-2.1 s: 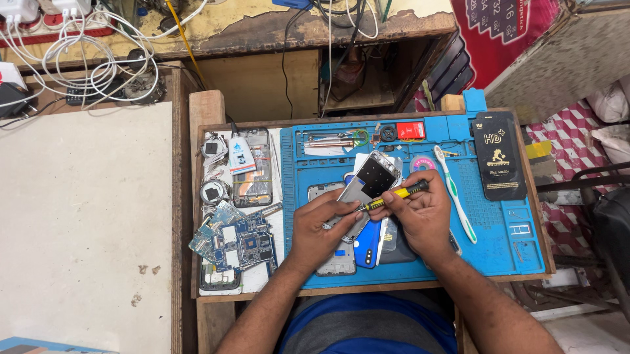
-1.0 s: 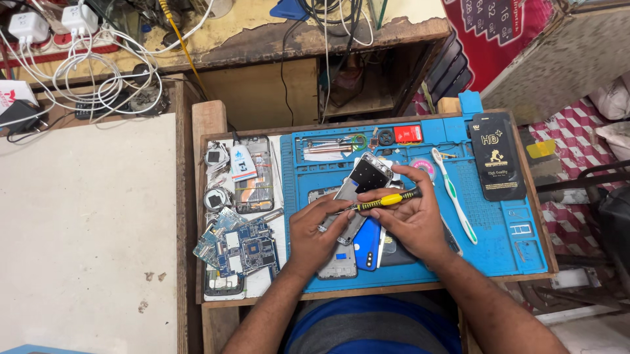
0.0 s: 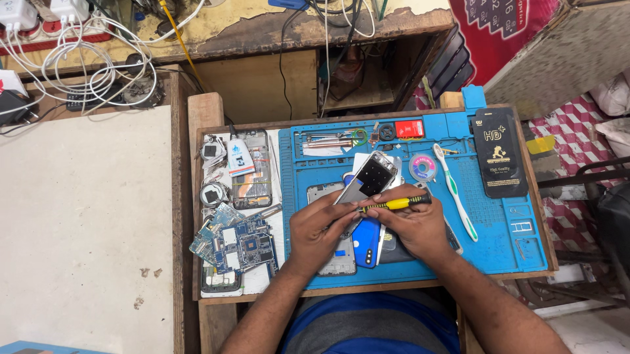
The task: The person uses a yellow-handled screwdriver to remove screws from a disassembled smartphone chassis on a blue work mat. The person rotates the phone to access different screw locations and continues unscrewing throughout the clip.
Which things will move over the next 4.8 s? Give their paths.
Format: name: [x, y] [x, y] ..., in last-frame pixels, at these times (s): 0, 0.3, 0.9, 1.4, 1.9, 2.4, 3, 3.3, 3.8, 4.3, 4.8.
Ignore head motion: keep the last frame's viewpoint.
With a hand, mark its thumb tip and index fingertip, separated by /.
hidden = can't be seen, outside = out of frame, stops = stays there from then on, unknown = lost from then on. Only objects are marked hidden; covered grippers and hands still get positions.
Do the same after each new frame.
yellow and black screwdriver: [394, 205] [394, 203] [395, 202] [393, 206] [392, 202] [392, 200] [398, 196] [404, 194] [404, 198] [400, 198] [393, 206]
silver phone chassis with black patch: [363, 192] [363, 190] [364, 190] [366, 192] [364, 195] [365, 195] [361, 192] [356, 185] [357, 185] [354, 190] [348, 186]
left hand: [356, 216]/[355, 204] [357, 215]/[355, 204] [358, 216]/[355, 202] [358, 218]/[359, 202] [359, 217]/[358, 206] [360, 217]/[358, 206] [360, 217]/[355, 194] [357, 212]/[352, 194] [353, 213]/[356, 199] [359, 215]/[348, 186] [366, 218]/[357, 206]
right hand: [375, 212]/[379, 201] [376, 209]/[380, 200] [378, 209]/[380, 199] [374, 215]/[377, 206] [374, 213]/[376, 206] [375, 210]/[376, 204] [387, 203]/[385, 198] [396, 198]/[393, 194] [391, 204]/[393, 199] [384, 202]/[384, 197] [376, 210]/[379, 203]

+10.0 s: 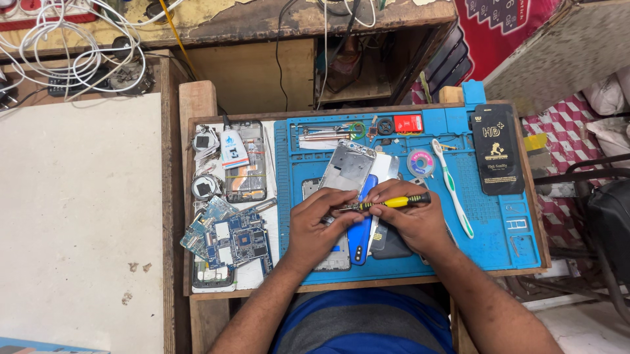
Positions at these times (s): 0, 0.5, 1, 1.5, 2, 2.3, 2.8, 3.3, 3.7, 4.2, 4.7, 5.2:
yellow and black screwdriver: [392, 203] [395, 199] [397, 194] [394, 195] [394, 197] [394, 192] [395, 186] [410, 173] [413, 174] [399, 182] [392, 186] [394, 188]
left hand: [361, 218]/[357, 194] [361, 217]/[360, 197] [358, 213]/[357, 200] [353, 211]/[355, 206] [356, 214]/[357, 205] [356, 214]/[352, 194] [347, 204]/[348, 197] [350, 204]/[346, 192] [346, 194]/[321, 168] [357, 203]/[327, 165] [343, 195]/[324, 164] [339, 194]/[325, 166]
right hand: [375, 209]/[376, 203] [379, 206]/[380, 198] [383, 198]/[382, 194] [378, 200]/[379, 198] [380, 205]/[380, 200] [382, 201]/[388, 175] [387, 192]/[394, 167] [407, 177]/[434, 143] [407, 178]/[441, 146] [393, 188]/[428, 148] [388, 192]/[409, 164] [389, 194]/[409, 170]

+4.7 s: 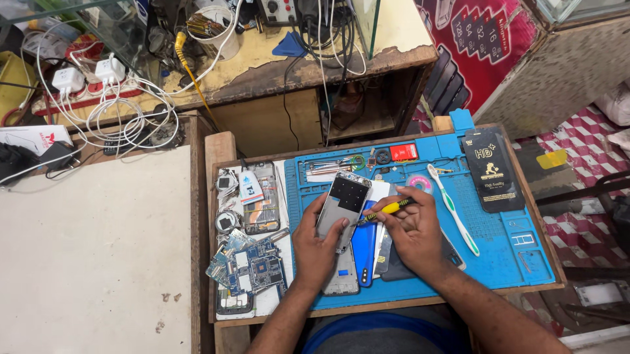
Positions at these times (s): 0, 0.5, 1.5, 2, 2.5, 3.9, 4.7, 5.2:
yellow and black screwdriver: [387, 209] [388, 210] [383, 209] [384, 214] [374, 223] [383, 218] [386, 213] [371, 228]
right hand: [385, 215]/[399, 188] [386, 217]/[399, 193] [380, 215]/[393, 189] [379, 220]/[396, 193] [370, 229]/[382, 204] [378, 222]/[393, 204] [379, 220]/[395, 199] [370, 234]/[380, 209]

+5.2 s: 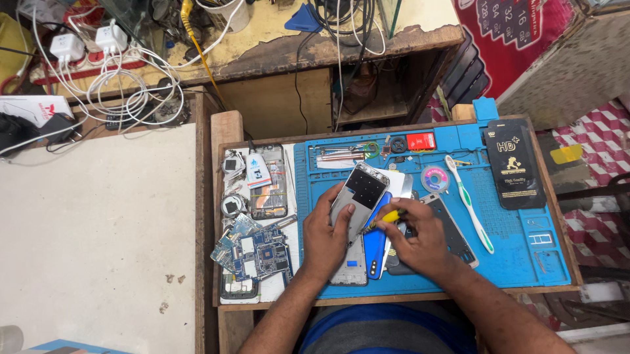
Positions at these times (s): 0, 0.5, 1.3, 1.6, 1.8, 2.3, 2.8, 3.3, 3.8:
yellow and black screwdriver: [387, 218] [400, 207] [393, 215] [397, 212] [408, 205] [408, 204] [429, 200] [426, 199] [424, 205]
silver phone chassis with black patch: [356, 203] [356, 201] [356, 198] [356, 200] [356, 199] [357, 199] [366, 212] stops
left hand: [350, 205]/[342, 184] [351, 205]/[342, 183] [351, 205]/[340, 181] [351, 205]/[340, 181] [350, 205]/[339, 182] [351, 205]/[344, 182] [354, 207]/[354, 193] stops
right hand: [385, 224]/[399, 200] [391, 215]/[410, 194] [389, 220]/[405, 197] [390, 216]/[410, 195] [399, 209]/[425, 189] [403, 207]/[427, 187] [415, 203]/[449, 183] [415, 201]/[448, 184] [414, 207]/[439, 200]

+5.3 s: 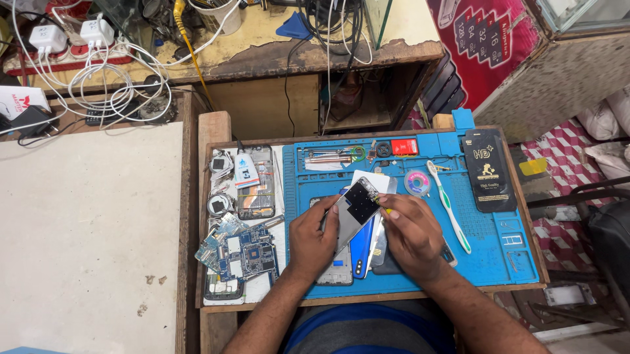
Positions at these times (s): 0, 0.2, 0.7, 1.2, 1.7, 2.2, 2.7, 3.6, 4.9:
yellow and black screwdriver: [387, 209] [390, 207] [399, 211] [396, 215] [405, 207] [402, 207] [405, 210] [406, 208] [411, 205]
right hand: [380, 211]/[394, 213] [382, 210]/[398, 208] [389, 213]/[407, 205] [387, 218]/[404, 208] [395, 208]/[417, 199] [393, 209]/[410, 199] [397, 210]/[416, 198] [397, 206]/[413, 199] [399, 202]/[419, 192]

